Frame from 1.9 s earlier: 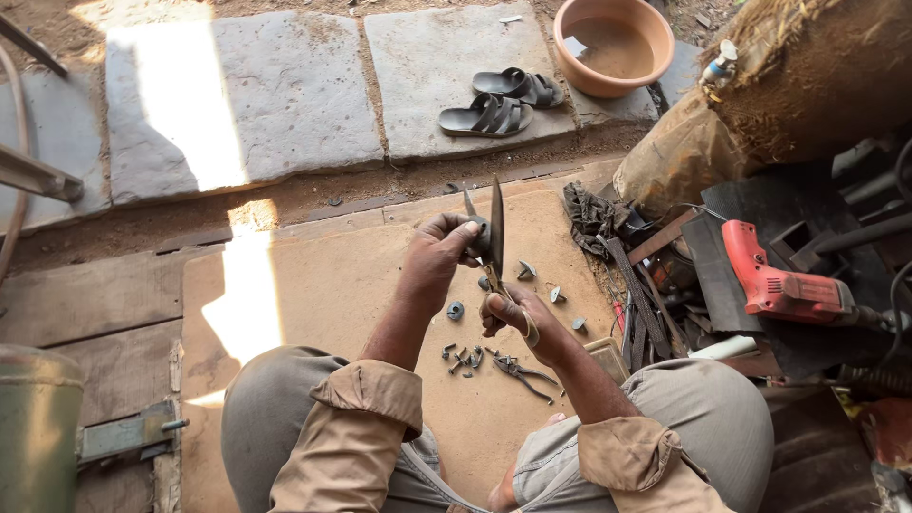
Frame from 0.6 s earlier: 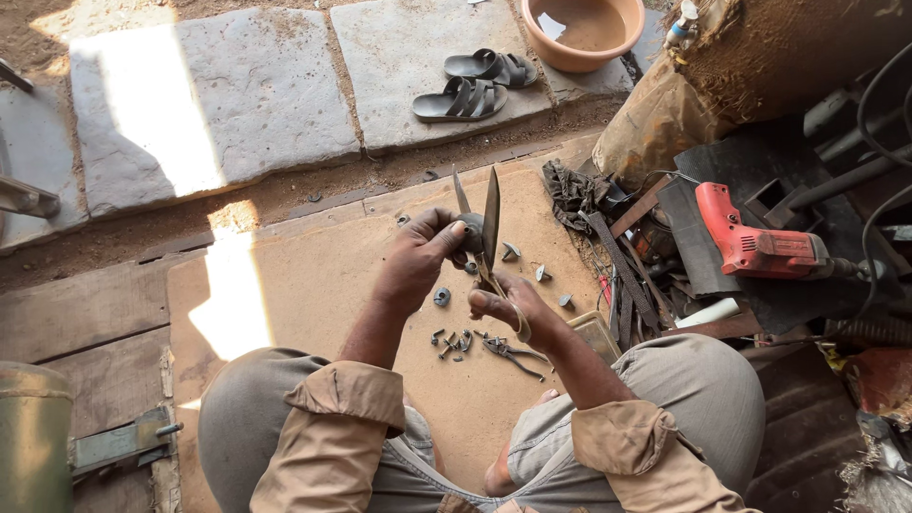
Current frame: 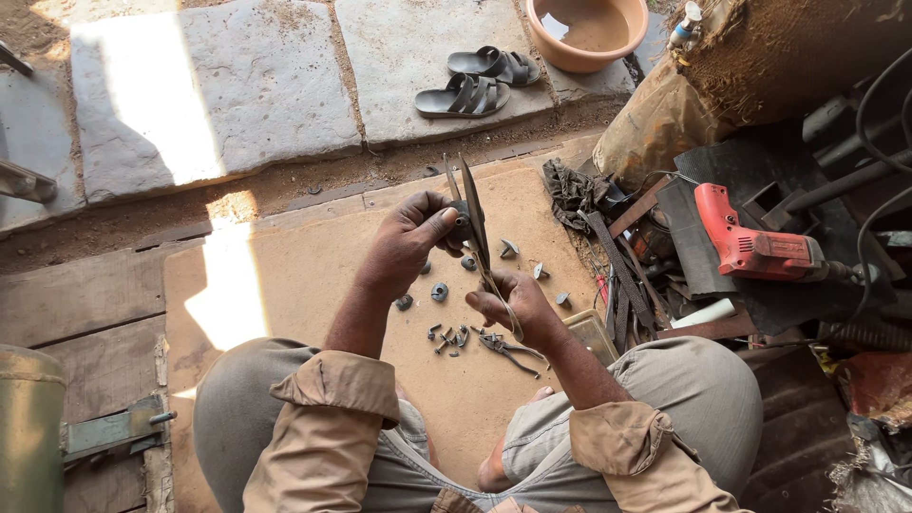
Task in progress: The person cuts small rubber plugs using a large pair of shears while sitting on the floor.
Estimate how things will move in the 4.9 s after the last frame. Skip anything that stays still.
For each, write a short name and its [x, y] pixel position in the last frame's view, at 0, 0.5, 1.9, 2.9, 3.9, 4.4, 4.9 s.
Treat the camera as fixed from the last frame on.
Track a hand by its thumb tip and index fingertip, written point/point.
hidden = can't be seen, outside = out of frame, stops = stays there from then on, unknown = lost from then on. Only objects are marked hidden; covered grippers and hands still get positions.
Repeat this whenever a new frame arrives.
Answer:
left hand: [453, 208]/[459, 212] [455, 222]/[458, 227] [454, 217]/[452, 228] [453, 221]/[451, 236] [469, 228]/[472, 243] [452, 214]/[453, 230] [465, 217]/[471, 231]

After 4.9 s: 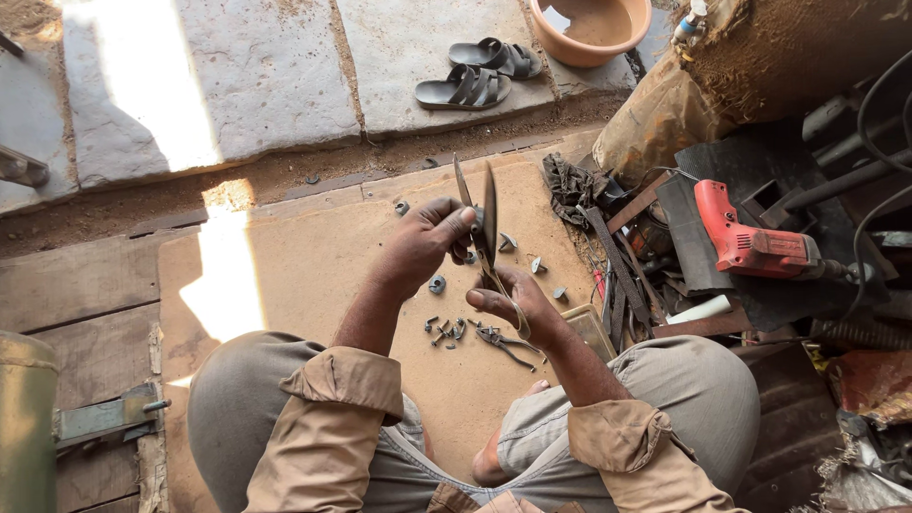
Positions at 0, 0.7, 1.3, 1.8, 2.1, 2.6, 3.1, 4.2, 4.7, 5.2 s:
large metal shears: [486, 258] [478, 253] [480, 259] [482, 253] [493, 246] [487, 256] [490, 248] [464, 248] [469, 247] [560, 200]
small dark rubber plug: [476, 219] [459, 218] [469, 228] [463, 219] [479, 210] [474, 217] [471, 209] [443, 212] [424, 207] [434, 246]
left hand: [471, 211]/[476, 225] [456, 202]/[457, 225] [466, 220]/[469, 234] [460, 207]/[463, 224] [483, 224]/[476, 216] [478, 227]/[472, 225] [473, 223]/[474, 209] [444, 221]/[444, 211] [421, 214]/[418, 209] [455, 274]/[446, 267]
right hand: [472, 298]/[478, 296] [469, 296]/[480, 304] [472, 297]/[471, 296] [471, 294]/[481, 302] [476, 282]/[488, 289] [473, 291]/[475, 293] [480, 285]/[480, 288] [457, 286]/[468, 289] [467, 284]/[477, 289] [544, 230]/[549, 242]

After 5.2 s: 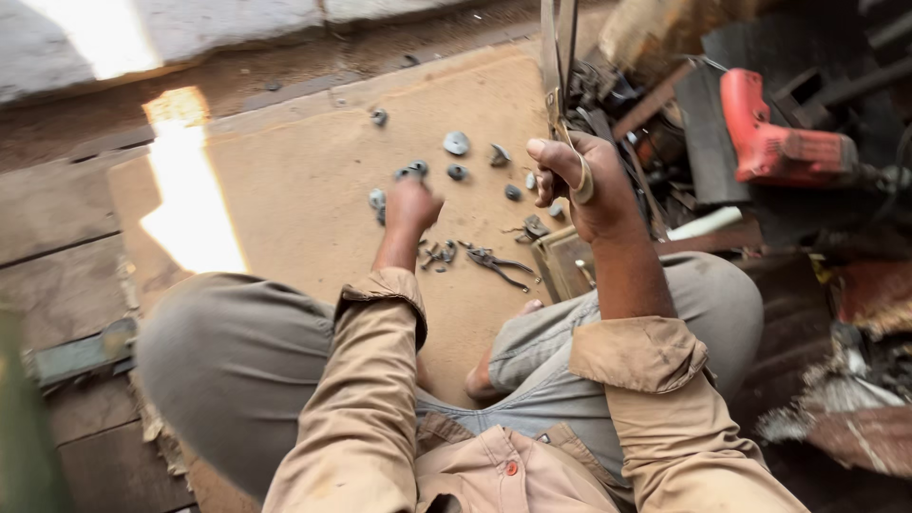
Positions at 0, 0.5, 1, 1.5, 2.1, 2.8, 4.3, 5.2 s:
large metal shears: [557, 107] [615, 102] [605, 97] [590, 93] [580, 97] [468, 157] [465, 172] [467, 162]
small dark rubber plug: [411, 170] [419, 207] [424, 232] stops
small dark rubber plug: [513, 192] [513, 192] [513, 192] [513, 192] [495, 184] [419, 89] [446, 103] [451, 115]
left hand: [436, 196]/[426, 189] [439, 231]/[441, 227] [499, 219]/[510, 194] [496, 211]/[513, 203] [498, 183]/[496, 176] [410, 69]/[404, 77] [429, 113]/[437, 111] [445, 125]/[449, 127]
right hand: [537, 144]/[542, 159] [591, 125]/[589, 141] [579, 132]/[582, 154] [565, 124]/[562, 141] [554, 118]/[554, 141] [478, 193]/[461, 218] [472, 204]/[450, 219] [459, 206]/[460, 221]

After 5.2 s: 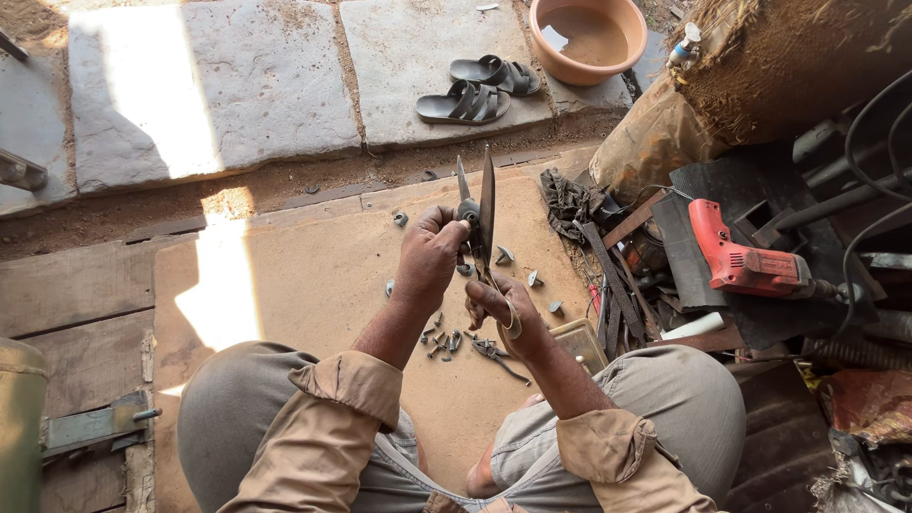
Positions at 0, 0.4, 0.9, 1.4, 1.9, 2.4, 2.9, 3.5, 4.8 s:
large metal shears: [480, 254] [480, 257] [479, 261] [476, 262] [472, 270] [481, 254] [476, 266] [474, 262] [468, 264]
small dark rubber plug: [469, 217] [469, 207] [466, 219] [462, 222] [455, 243] [470, 216] [478, 228] [452, 227] [449, 230]
left hand: [463, 224]/[466, 226] [456, 205]/[463, 217] [460, 217]/[466, 232] [451, 213]/[455, 224] [452, 231]/[446, 240] [448, 203]/[455, 214] [460, 222]/[463, 238] [448, 211]/[452, 230] [444, 217]/[445, 237]
right hand: [474, 288]/[473, 302] [463, 294]/[470, 298] [472, 294]/[473, 306] [460, 299]/[470, 306] [467, 311]/[467, 309] [465, 292]/[473, 295] [473, 298]/[463, 301] [466, 302]/[474, 307] [464, 304]/[469, 308]

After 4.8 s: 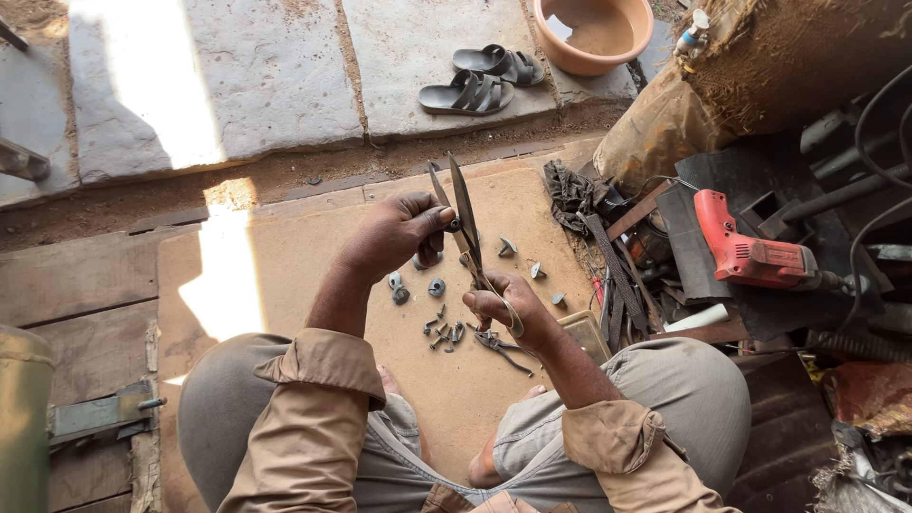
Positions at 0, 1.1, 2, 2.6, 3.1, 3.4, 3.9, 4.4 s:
small dark rubber plug: [453, 222] [463, 224] [473, 214] [469, 208] [473, 205] [470, 219] [472, 228] [466, 211]
left hand: [449, 210]/[450, 230] [454, 208]/[457, 226] [474, 222]/[473, 219] [470, 219]/[471, 197] [471, 214]/[468, 208] [473, 227]/[467, 220] [470, 239]/[466, 230] [462, 222]/[466, 210]
right hand: [469, 298]/[474, 303] [472, 294]/[477, 299] [470, 287]/[472, 288] [470, 284]/[474, 290] [471, 283]/[472, 284] [485, 282]/[476, 290] [478, 285]/[476, 295] [470, 284]/[481, 293]

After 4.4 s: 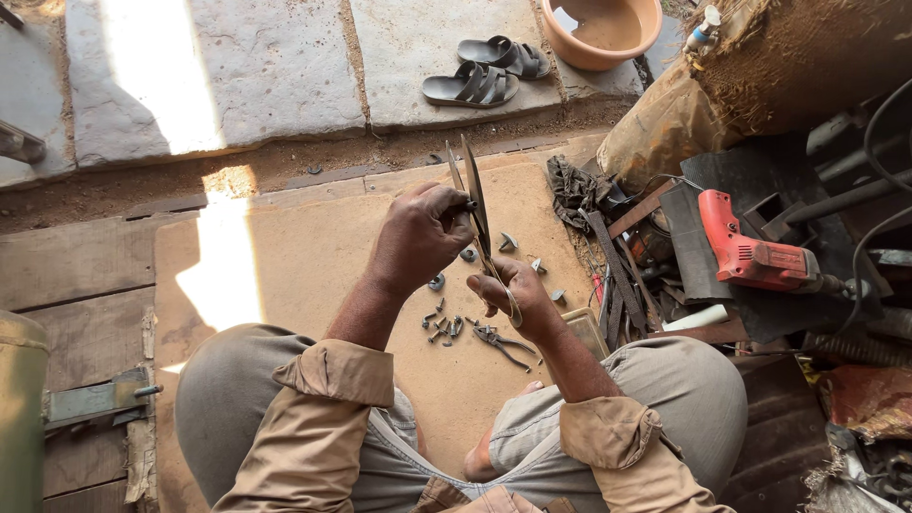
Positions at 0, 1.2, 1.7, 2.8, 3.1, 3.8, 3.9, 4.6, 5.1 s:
large metal shears: [483, 245] [485, 244] [482, 243] [474, 243] [474, 242] [476, 236] [479, 229] [556, 202] [553, 197]
small dark rubber plug: [469, 205] [473, 209] [472, 205] [460, 204] [463, 199] [454, 190] [439, 180] hidden hidden
left hand: [465, 216]/[469, 205] [468, 219]/[471, 204] [469, 213]/[464, 197] [454, 213]/[458, 205] [456, 210]/[459, 197] [447, 195]/[452, 184] [430, 186]/[433, 179] [428, 308]/[424, 303] [440, 320]/[445, 305]
right hand: [472, 280]/[482, 288] [475, 279]/[477, 286] [469, 280]/[474, 284] [467, 285]/[475, 290] [465, 282]/[477, 291] [470, 274]/[480, 283] [471, 274]/[482, 282] [535, 231]/[542, 241] [532, 222]/[539, 237]

